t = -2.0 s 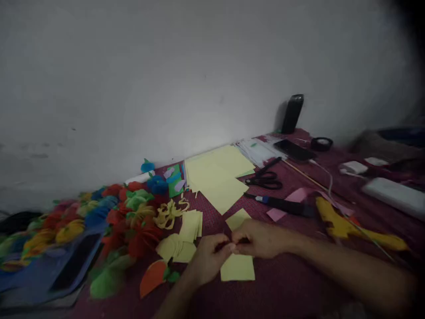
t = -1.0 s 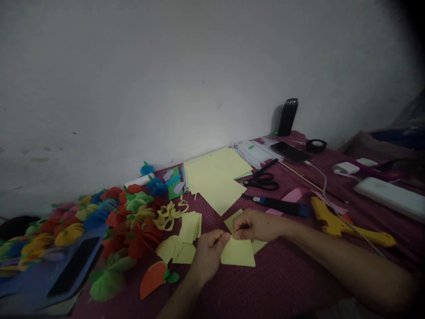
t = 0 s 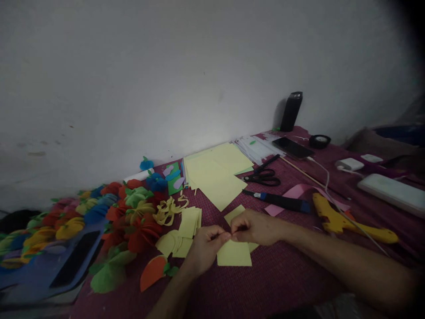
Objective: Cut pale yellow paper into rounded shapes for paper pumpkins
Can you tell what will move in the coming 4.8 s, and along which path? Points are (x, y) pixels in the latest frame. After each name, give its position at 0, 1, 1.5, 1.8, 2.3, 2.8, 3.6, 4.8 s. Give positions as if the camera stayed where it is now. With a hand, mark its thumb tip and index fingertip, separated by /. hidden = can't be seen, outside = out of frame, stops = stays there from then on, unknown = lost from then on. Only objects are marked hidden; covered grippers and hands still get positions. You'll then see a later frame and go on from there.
small folded pale yellow paper: (234, 253) (182, 225) (192, 221) (195, 221) (189, 221) stops
pale yellow paper rectangle: (242, 224) (242, 224) (242, 224) (242, 224) (243, 229) (237, 221) (229, 219) (227, 218)
left hand: (230, 234)/(228, 246) (178, 219)/(186, 218) (189, 215)/(197, 209) (191, 213)/(199, 203) (230, 220)/(217, 200) (228, 219)/(230, 217) (226, 219)/(229, 215) (214, 211)/(224, 211)
right hand: (236, 239)/(240, 244) (238, 207)/(240, 214) (245, 207)/(240, 209) (246, 217)/(236, 209) (241, 217)/(239, 214) (233, 209)/(232, 197) (233, 212)/(233, 220) (236, 210)/(229, 214)

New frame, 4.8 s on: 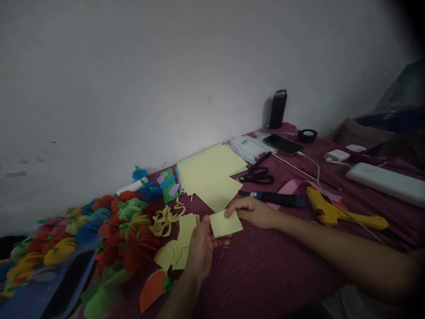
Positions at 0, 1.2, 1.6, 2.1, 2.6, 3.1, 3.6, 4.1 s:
pale yellow paper rectangle: (225, 222) (218, 215) (219, 216) (219, 227) (222, 228) (231, 236) (234, 237) (223, 228)
left hand: (211, 217)/(221, 216) (220, 222)/(218, 213) (221, 222)/(219, 213) (220, 222)/(219, 223) (220, 223)/(221, 225) (228, 227)/(229, 230) (227, 227)/(231, 235) (215, 221)/(220, 221)
right hand: (233, 213)/(226, 219) (231, 219)/(234, 225) (232, 220)/(235, 226) (231, 230)/(239, 233) (230, 230)/(229, 229) (228, 224)/(229, 227) (231, 225)/(232, 230) (232, 207)/(232, 214)

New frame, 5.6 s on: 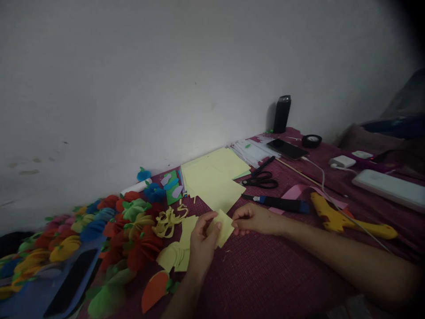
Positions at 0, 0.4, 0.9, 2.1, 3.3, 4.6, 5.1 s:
pale yellow paper rectangle: (222, 227) (224, 230) (224, 229) (225, 227) (226, 246) (226, 246) (226, 233)
left hand: (219, 224)/(218, 215) (227, 230)/(230, 225) (229, 234)/(232, 229) (230, 234)/(234, 233) (229, 235)/(234, 237) (224, 231)/(225, 237) (219, 228)/(223, 231)
right hand: (233, 225)/(233, 232) (233, 224)/(233, 233) (234, 227)/(234, 236) (234, 228)/(235, 238) (238, 236)/(241, 245) (240, 236)/(243, 243) (238, 226)/(243, 233)

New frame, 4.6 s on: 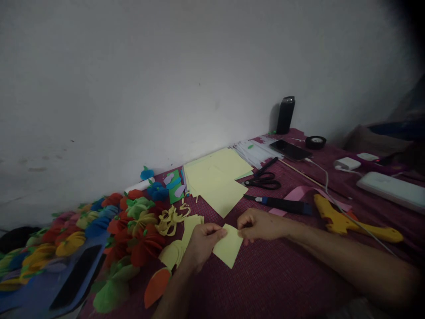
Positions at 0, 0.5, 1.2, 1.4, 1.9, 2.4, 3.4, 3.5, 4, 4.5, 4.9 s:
pale yellow paper rectangle: (228, 245) (228, 232) (226, 221) (225, 220) (230, 229) (232, 231) (237, 239) (237, 244) (229, 234) (229, 228) (227, 212)
left hand: (226, 230)/(227, 237) (221, 227)/(225, 231) (215, 225)/(217, 212) (215, 223)/(216, 213) (216, 224)/(220, 216) (215, 221)/(219, 214) (228, 228)/(232, 237) (229, 229)/(234, 238) (222, 224)/(227, 226) (224, 222)/(231, 227) (213, 218)/(214, 219)
right hand: (241, 236)/(244, 243) (240, 226)/(244, 233) (238, 216)/(241, 223) (238, 217)/(241, 225) (235, 219)/(231, 221) (235, 220)/(236, 223) (237, 228)/(240, 232) (237, 230)/(240, 233) (234, 229)/(238, 236) (234, 223)/(238, 235) (234, 209)/(238, 219)

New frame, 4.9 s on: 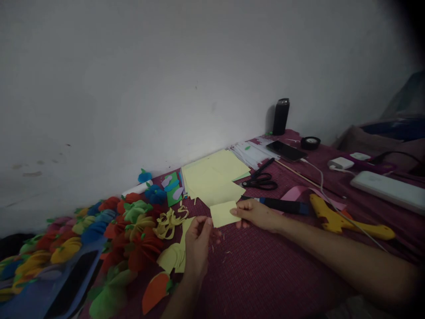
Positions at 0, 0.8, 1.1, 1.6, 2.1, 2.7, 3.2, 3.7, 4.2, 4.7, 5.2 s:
pale yellow paper rectangle: (225, 214) (224, 216) (217, 213) (215, 212) (220, 215) (223, 216) (223, 216) (223, 216) (225, 211) stops
left hand: (211, 220)/(212, 222) (214, 221)/(215, 222) (211, 219)/(209, 219) (208, 218)/(206, 218) (213, 220)/(210, 220) (213, 220)/(211, 222) (212, 220)/(215, 224) (211, 219)/(215, 222) (221, 224)/(223, 226) stops
right hand: (232, 211)/(236, 221) (233, 209)/(235, 222) (232, 207)/(232, 219) (234, 214)/(230, 214) (231, 216)/(234, 220) (233, 214)/(239, 220) (233, 213)/(239, 218) (232, 218)/(239, 222) (232, 213)/(240, 219) (231, 212)/(236, 219) (232, 211)/(235, 217)

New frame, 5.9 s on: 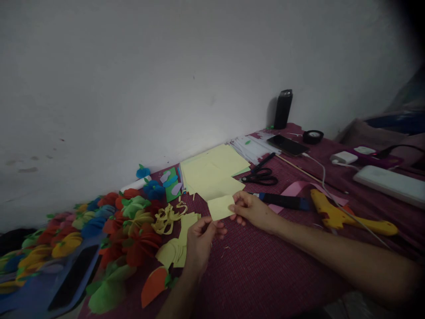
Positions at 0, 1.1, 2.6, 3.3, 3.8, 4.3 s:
pale yellow paper rectangle: (221, 207) (222, 216) (225, 250) (227, 246) (229, 235) (225, 227)
left hand: (216, 220)/(220, 223) (224, 223)/(228, 229) (227, 229)/(226, 238) (227, 230)/(226, 242) (218, 236)/(218, 239) (220, 223)/(223, 228)
right hand: (230, 207)/(233, 204) (229, 222)/(229, 230) (233, 254)/(238, 258) (235, 249)/(237, 254) (236, 238)/(236, 242) (231, 232)/(233, 238)

